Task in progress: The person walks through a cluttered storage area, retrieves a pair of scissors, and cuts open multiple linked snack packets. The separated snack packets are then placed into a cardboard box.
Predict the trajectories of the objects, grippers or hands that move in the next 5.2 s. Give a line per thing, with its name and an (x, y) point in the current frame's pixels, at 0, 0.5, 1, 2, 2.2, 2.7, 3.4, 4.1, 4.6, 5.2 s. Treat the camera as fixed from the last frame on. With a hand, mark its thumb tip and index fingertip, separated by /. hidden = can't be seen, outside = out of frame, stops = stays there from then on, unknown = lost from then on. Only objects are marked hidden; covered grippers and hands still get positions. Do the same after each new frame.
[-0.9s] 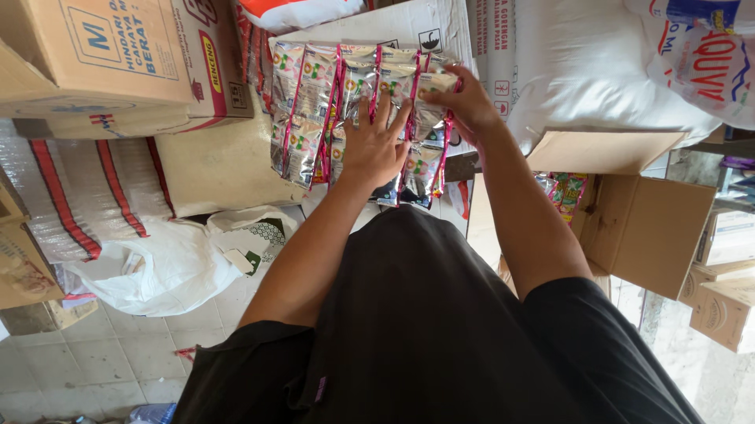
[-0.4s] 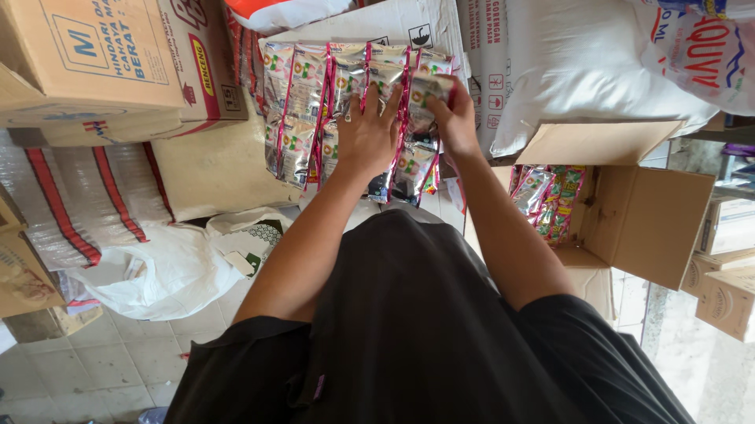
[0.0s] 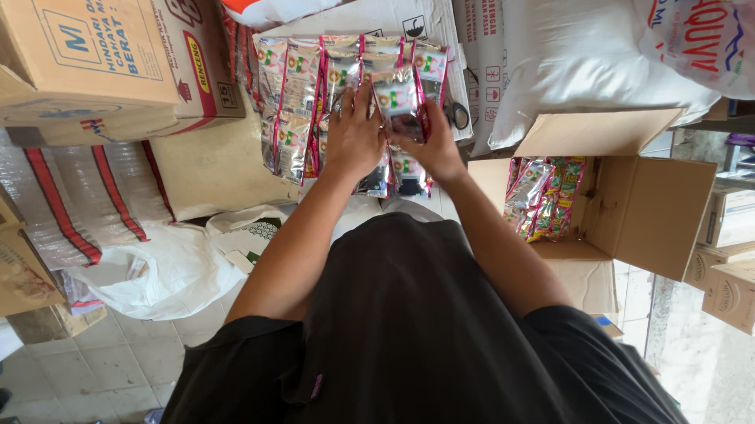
silver and pink snack packet strip: (401, 106) (408, 127) (429, 130) (447, 138) (488, 150) (657, 263) (530, 188) stops
silver and pink snack packet strip: (380, 61) (380, 61) (380, 61) (380, 61) (380, 61) (380, 61) (380, 61) (385, 109) (377, 127) (382, 115)
left hand: (382, 133)/(378, 103) (384, 129)/(383, 89) (396, 165)/(390, 118) (387, 165)/(387, 115) (385, 164)/(380, 122) (318, 251)/(314, 240) (268, 302)/(267, 293) (344, 135)/(353, 90) (356, 118)/(355, 79) (355, 118)/(350, 80)
right hand: (396, 139)/(419, 99) (412, 172)/(435, 113) (421, 159)/(452, 125) (432, 169)/(437, 147) (482, 201)/(490, 170) (624, 342)/(656, 314) (513, 193)/(513, 185) (379, 83)/(399, 71) (369, 103)/(395, 40) (377, 116)/(389, 100)

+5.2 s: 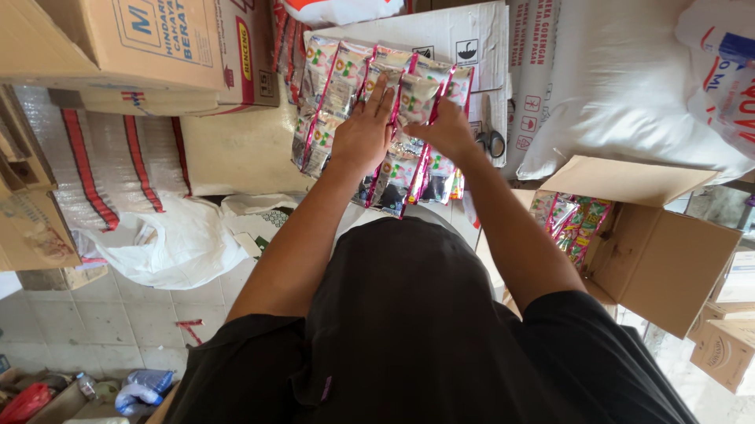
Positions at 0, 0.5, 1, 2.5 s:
left hand: (388, 127)/(389, 89) (376, 138)/(389, 96) (376, 163)/(379, 130) (385, 180)/(384, 142)
right hand: (410, 128)/(424, 114) (414, 141)/(429, 112) (393, 159)/(415, 125) (398, 168)/(445, 136)

